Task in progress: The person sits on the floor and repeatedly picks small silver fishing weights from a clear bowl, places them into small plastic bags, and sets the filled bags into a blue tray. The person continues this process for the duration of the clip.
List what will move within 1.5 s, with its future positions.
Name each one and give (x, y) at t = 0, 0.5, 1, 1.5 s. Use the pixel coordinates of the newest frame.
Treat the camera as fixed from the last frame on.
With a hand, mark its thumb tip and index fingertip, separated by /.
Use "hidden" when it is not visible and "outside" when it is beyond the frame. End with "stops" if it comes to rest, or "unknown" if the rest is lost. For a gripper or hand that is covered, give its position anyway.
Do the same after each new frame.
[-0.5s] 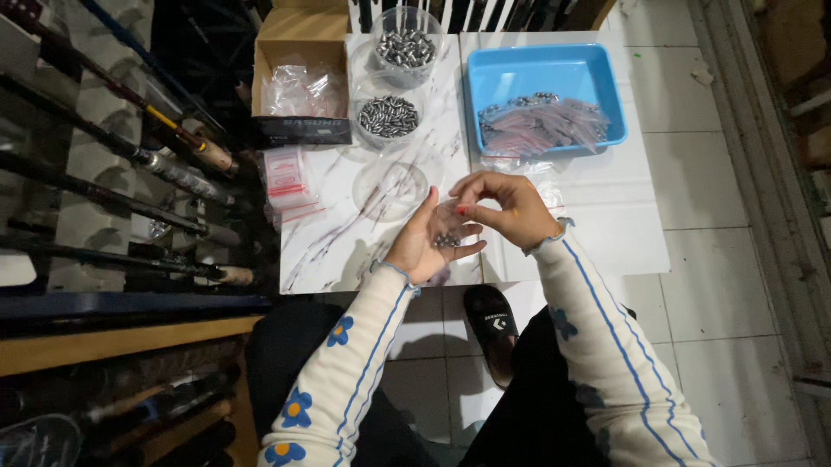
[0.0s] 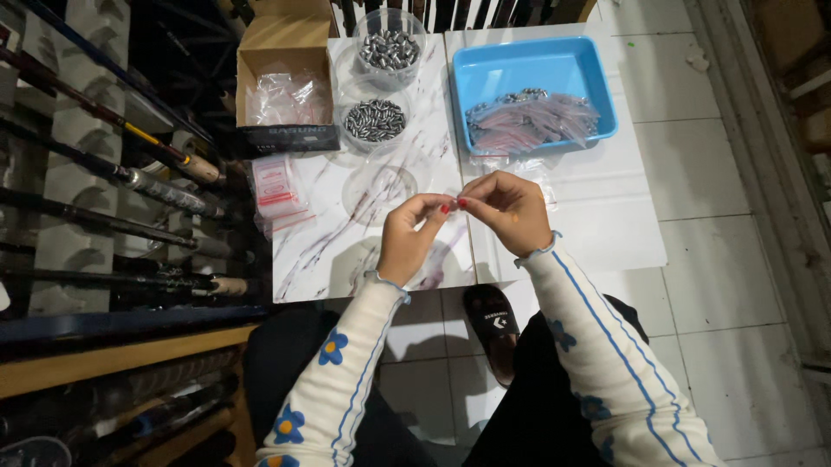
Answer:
left hand: (447, 207)/(452, 201) (433, 208)/(432, 207) stops
right hand: (458, 202)/(466, 198) (444, 208)/(447, 199) (442, 218)/(447, 201) (444, 212)/(451, 201)

